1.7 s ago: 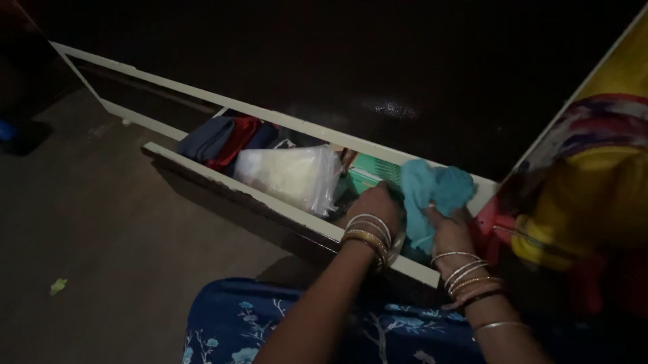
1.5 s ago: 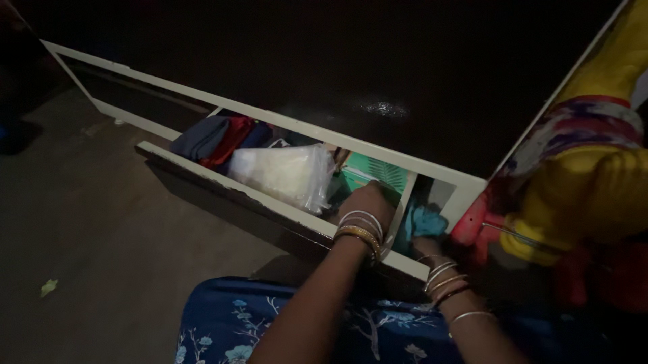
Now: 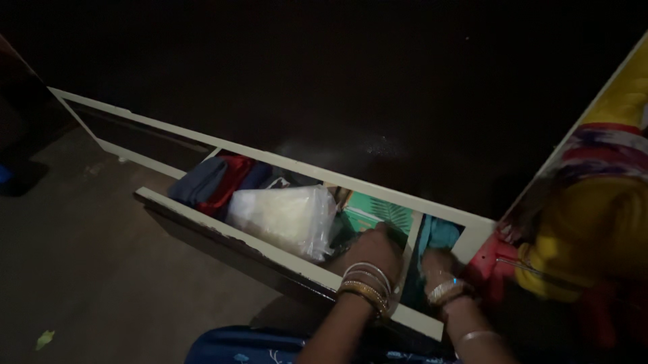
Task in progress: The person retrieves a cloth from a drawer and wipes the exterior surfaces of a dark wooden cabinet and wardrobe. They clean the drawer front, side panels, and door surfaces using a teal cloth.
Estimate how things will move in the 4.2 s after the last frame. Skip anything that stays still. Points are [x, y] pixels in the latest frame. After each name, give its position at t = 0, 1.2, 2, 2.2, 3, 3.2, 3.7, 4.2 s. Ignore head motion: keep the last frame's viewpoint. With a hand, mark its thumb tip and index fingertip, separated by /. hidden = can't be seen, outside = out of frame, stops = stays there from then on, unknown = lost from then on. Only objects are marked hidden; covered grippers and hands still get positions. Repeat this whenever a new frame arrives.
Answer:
teal cloth: [435, 238] [394, 229] [399, 237] [387, 227] [281, 265] [282, 265] [235, 235] [148, 192]
left hand: [391, 246]/[386, 232] [363, 202]/[347, 187] [387, 218]/[372, 211] [370, 193]/[375, 194] [247, 265]/[235, 254] [264, 260]/[238, 258] [259, 250]/[208, 232] [162, 202]/[123, 189]
right hand: [427, 260]/[427, 262] [419, 235]/[443, 208] [402, 239]/[414, 220] [399, 232]/[415, 210] [331, 299]/[354, 248] [331, 297]/[345, 259] [271, 269]/[276, 220] [219, 220]/[215, 194]

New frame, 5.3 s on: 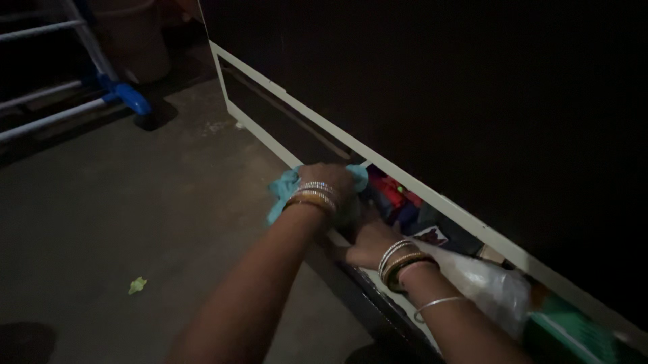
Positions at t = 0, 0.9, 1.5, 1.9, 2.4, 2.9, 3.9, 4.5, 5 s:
teal cloth: [292, 188] [284, 177] [251, 207] [281, 201] [313, 233] [387, 311] [378, 265] [411, 236] [414, 264]
dark wooden drawer with white edges: [430, 288] [430, 288] [430, 288] [430, 288] [430, 288] [430, 288] [427, 289] [438, 261] [432, 258]
left hand: [349, 201]/[338, 190] [327, 193]/[312, 168] [288, 198]/[286, 183] [292, 218]/[281, 193] [320, 259]/[320, 243] outside/[404, 330] [423, 277]/[378, 263] [461, 244]/[417, 234] [416, 226]/[375, 219]
right hand: [326, 258]/[348, 216] [318, 253]/[338, 201] [321, 249]/[340, 202] [347, 263]/[356, 230] [361, 321]/[356, 292] outside outside/[561, 349] [557, 318]/[603, 298] [477, 280]/[505, 249]

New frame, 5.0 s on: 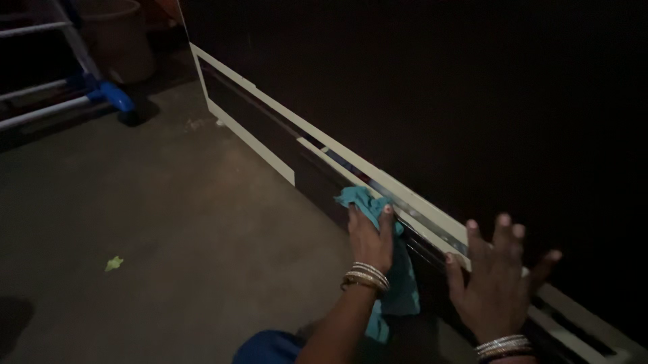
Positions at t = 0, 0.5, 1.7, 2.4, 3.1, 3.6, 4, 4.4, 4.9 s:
teal cloth: [390, 243] [380, 208] [375, 206] [329, 247] [403, 276] [406, 288] [433, 286] [446, 335] [449, 249]
left hand: [390, 202]/[350, 199] [394, 201]/[365, 191] [392, 226]/[383, 203] [334, 185]/[334, 166] [416, 244]/[411, 229] [476, 287]/[472, 266] [450, 275]/[453, 251] [542, 324]/[548, 300] [467, 269]/[462, 250]
right hand: [453, 255]/[480, 222] [458, 266]/[470, 234] [445, 249]/[449, 215] [449, 304]/[446, 267] [478, 305]/[484, 257] [468, 309]/[490, 265] [498, 348]/[522, 314] [492, 326]/[523, 310] [536, 338]/[564, 308]

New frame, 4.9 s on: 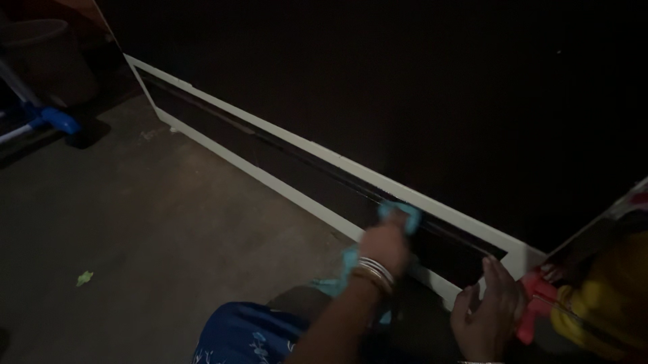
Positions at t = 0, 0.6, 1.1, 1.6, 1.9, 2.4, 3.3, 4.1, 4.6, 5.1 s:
teal cloth: [390, 224] [389, 284] [361, 244] [429, 280] [415, 291] [414, 265] [381, 251] [321, 218] [273, 198] [226, 203]
left hand: [405, 239]/[401, 224] [448, 274]/[455, 253] [373, 216]/[373, 205] [424, 249]/[430, 231] [395, 236]/[412, 235] [390, 230]/[377, 220] [410, 283]/[396, 256] [326, 213]/[321, 206] [262, 183]/[265, 180] [131, 179]/[161, 176]
right hand: [469, 289]/[488, 260] [464, 297]/[472, 267] [453, 286]/[463, 255] [451, 293]/[469, 259] [433, 271]/[453, 238] [430, 254]/[438, 233] [412, 257]/[399, 232] [361, 258]/[373, 221] [309, 213]/[317, 203] [292, 185]/[304, 182]

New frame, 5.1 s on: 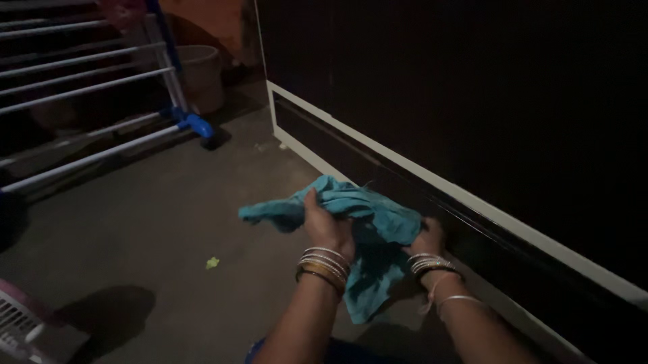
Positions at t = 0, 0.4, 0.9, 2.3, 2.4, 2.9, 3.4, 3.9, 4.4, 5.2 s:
teal cloth: [362, 224] [337, 206] [315, 186] [301, 166] [300, 166] [309, 143] [333, 146] [312, 150] [315, 171] [352, 173]
left hand: [311, 189]/[331, 191] [283, 188]/[309, 184] [355, 193]/[340, 186] [270, 165]/[283, 177] [270, 166]/[279, 182] [272, 144]/[276, 160] [286, 129]/[289, 150] [261, 134]/[271, 147] [267, 154]/[282, 169] [377, 161]/[371, 162]
right hand: [415, 219]/[423, 219] [392, 183]/[404, 185] [371, 145]/[352, 145] [332, 112]/[348, 103] [330, 115]/[347, 107] [332, 107]/[348, 80] [361, 132]/[379, 98] [338, 138]/[355, 99] [339, 164]/[358, 132] [364, 205]/[368, 195]

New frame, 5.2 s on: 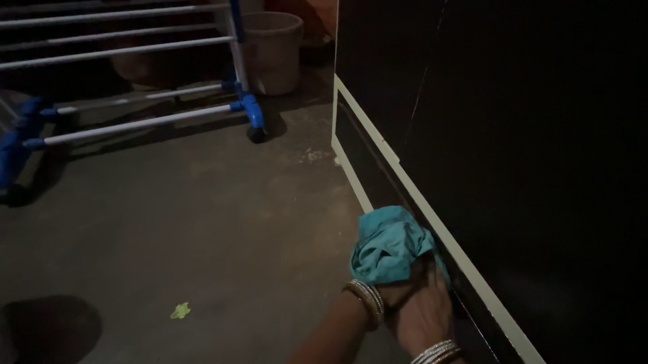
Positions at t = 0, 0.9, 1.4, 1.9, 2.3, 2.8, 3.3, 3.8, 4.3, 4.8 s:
teal cloth: [393, 245] [379, 241] [364, 237] [353, 240] [352, 260] [346, 266] [344, 261] [345, 261] [345, 256] [350, 268]
left hand: [430, 251]/[424, 241] [395, 236]/[390, 244] [373, 225]/[378, 242] [345, 236]/[343, 250] [339, 271]/[333, 282] [298, 292]/[275, 270] [301, 309]/[304, 278] [293, 245]/[284, 219] [292, 244]/[279, 216] [316, 259]/[303, 227]
right hand: [395, 294]/[407, 277] [405, 287]/[419, 233] [392, 252]/[404, 220] [369, 236]/[389, 184] [377, 262]/[405, 216] [377, 236]/[403, 196] [371, 233]/[395, 188] [379, 246]/[403, 201] [375, 241]/[401, 198] [375, 247]/[397, 199]

